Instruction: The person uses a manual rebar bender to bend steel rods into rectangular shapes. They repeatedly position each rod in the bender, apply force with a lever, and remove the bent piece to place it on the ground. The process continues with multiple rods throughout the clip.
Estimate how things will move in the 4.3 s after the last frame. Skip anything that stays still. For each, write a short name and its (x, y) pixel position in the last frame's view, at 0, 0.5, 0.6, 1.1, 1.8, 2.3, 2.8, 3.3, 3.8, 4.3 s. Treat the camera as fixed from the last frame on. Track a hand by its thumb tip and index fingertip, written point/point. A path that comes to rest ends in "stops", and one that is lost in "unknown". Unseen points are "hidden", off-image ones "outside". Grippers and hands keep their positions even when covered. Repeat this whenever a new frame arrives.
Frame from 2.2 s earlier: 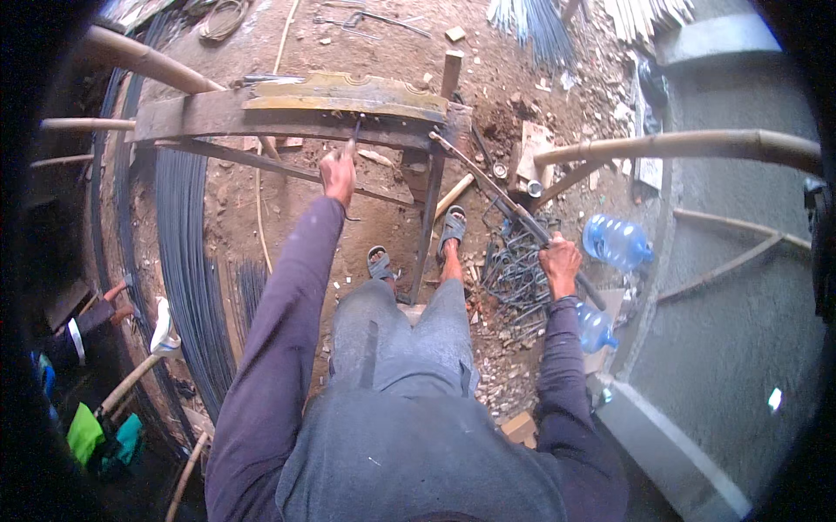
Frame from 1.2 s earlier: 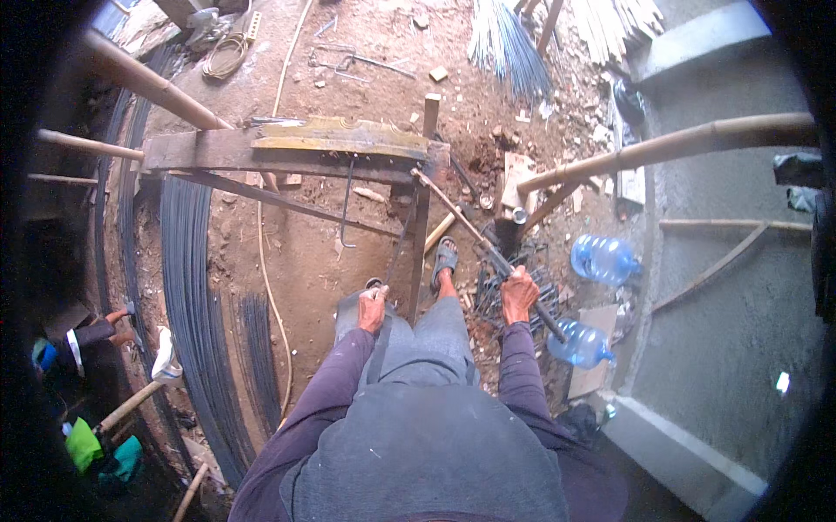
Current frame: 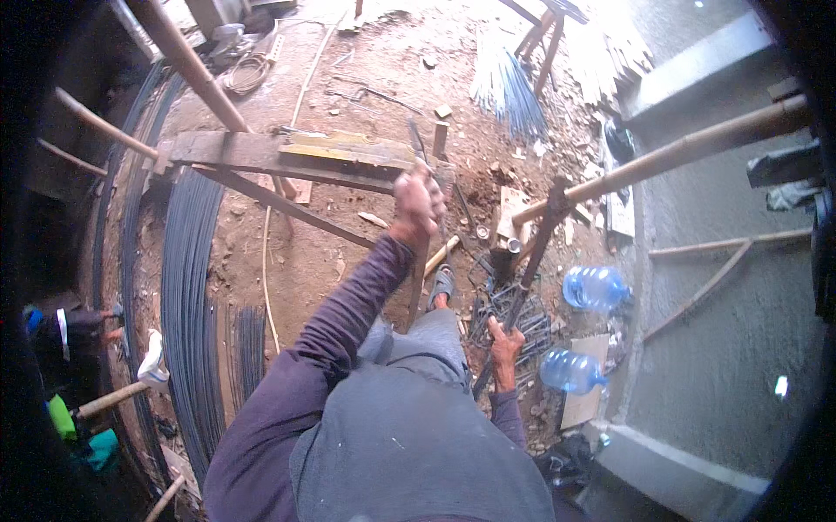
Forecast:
long metal bending lever: (529, 274) (531, 213) (534, 198) (538, 161) (498, 160) (519, 162) (524, 152) (491, 129) (481, 132) (480, 133)
bent steel rod (rectangular stirrup): (419, 150) (357, 161) (355, 165) (353, 181) (356, 178) (352, 184) stops
left hand: (416, 164)/(417, 179) (343, 208)/(357, 208) (356, 220)/(370, 218) (369, 238)/(382, 237) (343, 194)/(346, 216) (345, 201)/(345, 219) (347, 179)/(351, 200) stops
right hand: (493, 319)/(493, 327) (512, 263)/(515, 274) (521, 244)/(525, 254) (542, 200)/(542, 205) (532, 188)/(535, 188) (550, 183)/(554, 181) (548, 145)/(551, 140) (502, 103)/(502, 102) (491, 107)/(490, 105) (491, 109)/(490, 108)

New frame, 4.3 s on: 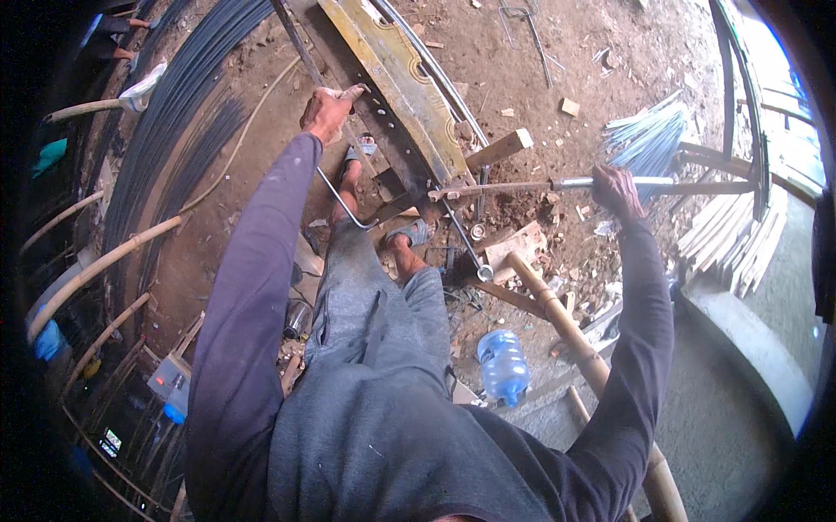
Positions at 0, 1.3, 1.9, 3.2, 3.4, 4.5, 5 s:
long metal bending lever: (559, 184) (467, 291) (428, 301) (423, 306) (434, 299) (408, 308) (412, 304)
bent steel rod (rectangular stirrup): (363, 91) (369, 94) (378, 89) (380, 135) (446, 145) (439, 105) (436, 104)
left hand: (361, 89)/(349, 108) (365, 87)/(349, 110) (373, 83)/(355, 106) (337, 84)/(351, 78) (414, 50)/(425, 54) (433, 41)/(390, 43) (426, 45)/(385, 45)
right hand: (598, 178)/(599, 178) (477, 345)/(485, 345) (416, 358)/(422, 361) (382, 356)/(391, 360) (380, 348)/(386, 349) (356, 351)/(363, 351) (368, 347)/(398, 340)

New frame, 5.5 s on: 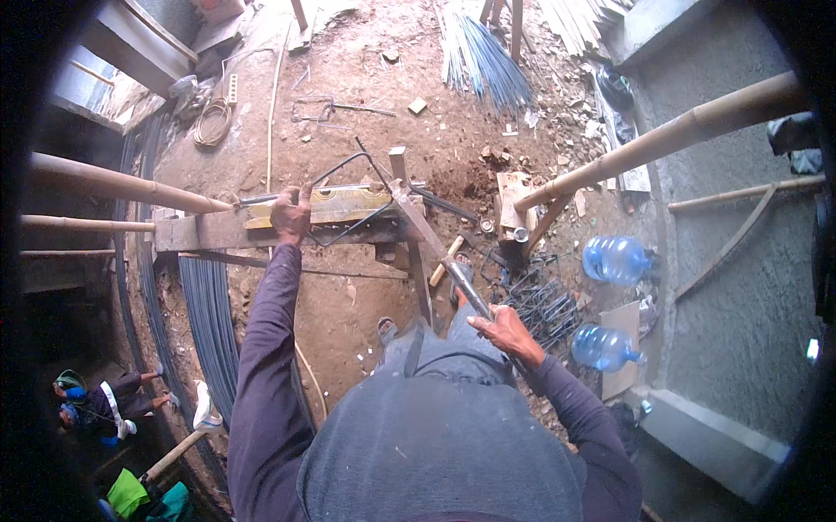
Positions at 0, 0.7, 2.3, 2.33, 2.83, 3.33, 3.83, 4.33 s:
long metal bending lever: (455, 271) (446, 262) (454, 292) (455, 291) (471, 280) (486, 254) (473, 185) (430, 194)
bent steel rod (rectangular stirrup): (346, 197) (350, 196) (343, 212) (344, 211) (390, 227) (390, 249) (387, 220) (388, 232)
left hand: (307, 185)/(301, 194) (332, 169)/(320, 181) (370, 158)/(356, 169) (368, 159)/(354, 170) (386, 233)/(383, 201) (425, 263)/(423, 257) (407, 211)/(406, 208) (395, 221)/(393, 220)
right hand: (472, 321)/(482, 286) (469, 323)/(483, 327) (462, 335)/(476, 333) (463, 337)/(477, 334) (485, 341)/(501, 339) (483, 316)/(492, 319) (481, 250)/(487, 252) (432, 254)/(437, 253)

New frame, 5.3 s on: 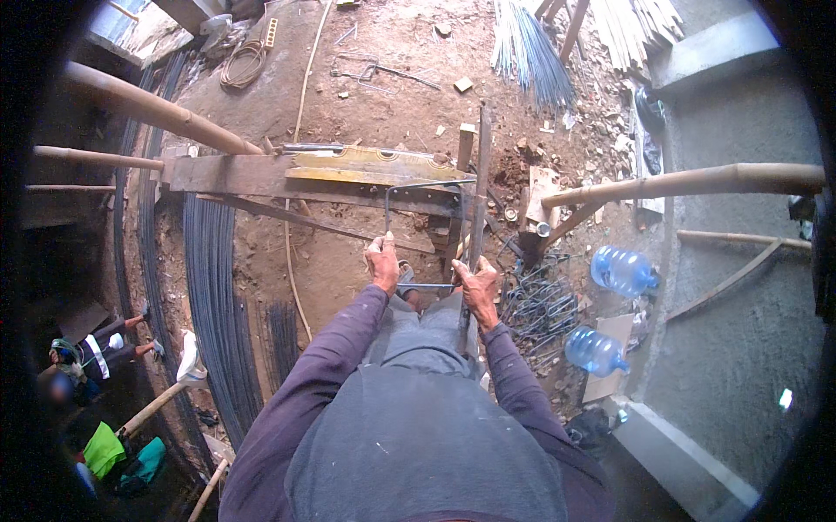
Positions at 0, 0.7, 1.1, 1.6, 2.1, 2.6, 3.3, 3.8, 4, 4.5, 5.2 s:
long metal bending lever: (478, 222) (476, 234) (474, 237) (517, 242) (514, 278) (505, 280) (510, 285) (514, 281) (529, 273) (574, 242) (566, 191)
left hand: (388, 233)/(392, 245) (386, 231)/(389, 241) (389, 212)/(388, 223) (385, 207)/(387, 219) (386, 211)/(388, 222) (402, 201)/(373, 214) (388, 210)/(392, 221) (404, 202)/(365, 211) (426, 195)/(371, 215) (385, 211)/(380, 216) (420, 189)/(373, 216)
right hand: (457, 262)/(463, 264) (450, 261)/(452, 267) (447, 264)/(451, 269) (491, 283)/(500, 283) (534, 332)/(540, 329) (524, 341)/(530, 333) (525, 340)/(536, 337) (533, 331)/(548, 328) (552, 322)/(563, 316) (606, 262)/(615, 259) (603, 206)/(611, 198)

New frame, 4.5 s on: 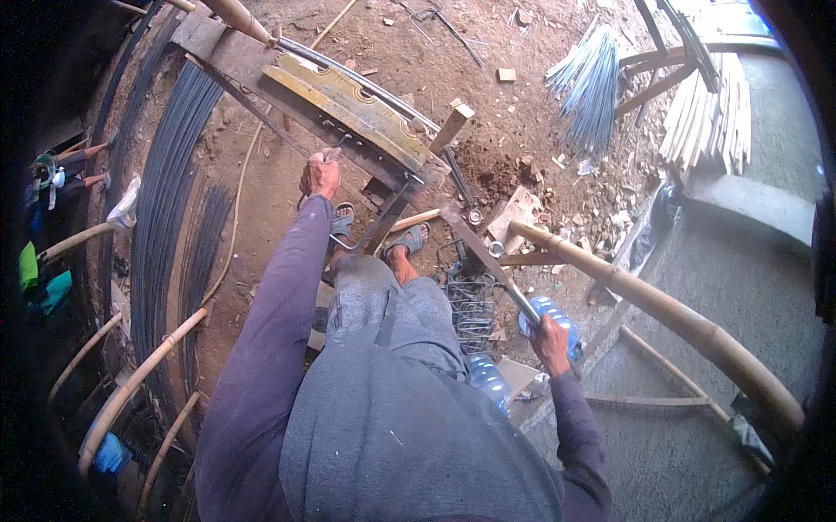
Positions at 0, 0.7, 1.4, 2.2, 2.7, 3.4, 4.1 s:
long metal bending lever: (509, 284) (530, 232) (544, 196) (524, 140) (518, 132) (521, 164) (437, 270)
left hand: (338, 150)/(333, 152) (381, 146)/(324, 149) (381, 147)/(329, 147) (380, 149)/(321, 146) (380, 151)/(317, 149) (372, 153)/(316, 149) (378, 144)/(323, 144)
right hand: (529, 323)/(540, 325) (558, 270)/(572, 267) (563, 209)/(569, 207) (558, 113)/(556, 113) (549, 104)/(548, 104) (550, 139)/(559, 145) (455, 299)/(455, 309)

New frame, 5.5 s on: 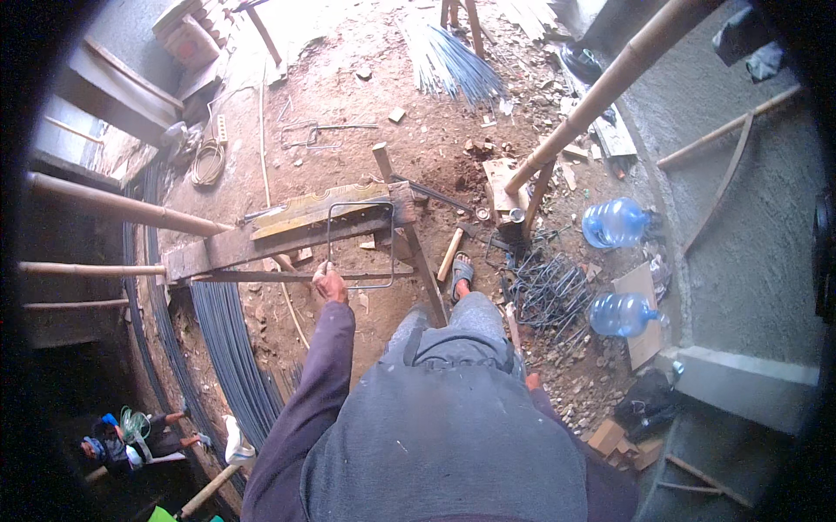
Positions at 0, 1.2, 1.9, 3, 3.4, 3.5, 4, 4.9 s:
long metal bending lever: (516, 346) (508, 341) hidden (541, 293) (530, 302) (528, 304) (519, 290) hidden
bent steel rod (rectangular stirrup): (361, 244) (453, 232) (561, 259) hidden hidden hidden hidden hidden
straight steel rod: hidden hidden hidden (403, 213) (400, 210) (403, 207) (344, 151) (300, 245)
left hand: (328, 261)/(331, 260) (398, 250)/(408, 253) (443, 221)/(439, 228) (391, 212)/(398, 216) (407, 205)/(398, 211) (414, 202)/(408, 206) (233, 137)/(244, 132) (251, 251)/(245, 255)
right hand: (514, 374)/(520, 380) (506, 361)/(507, 368) (511, 367)/(514, 375) (543, 316)/(551, 322) (532, 327)/(538, 333) (530, 329)/(536, 335) (527, 309)/(535, 311) (510, 336)/(517, 341)

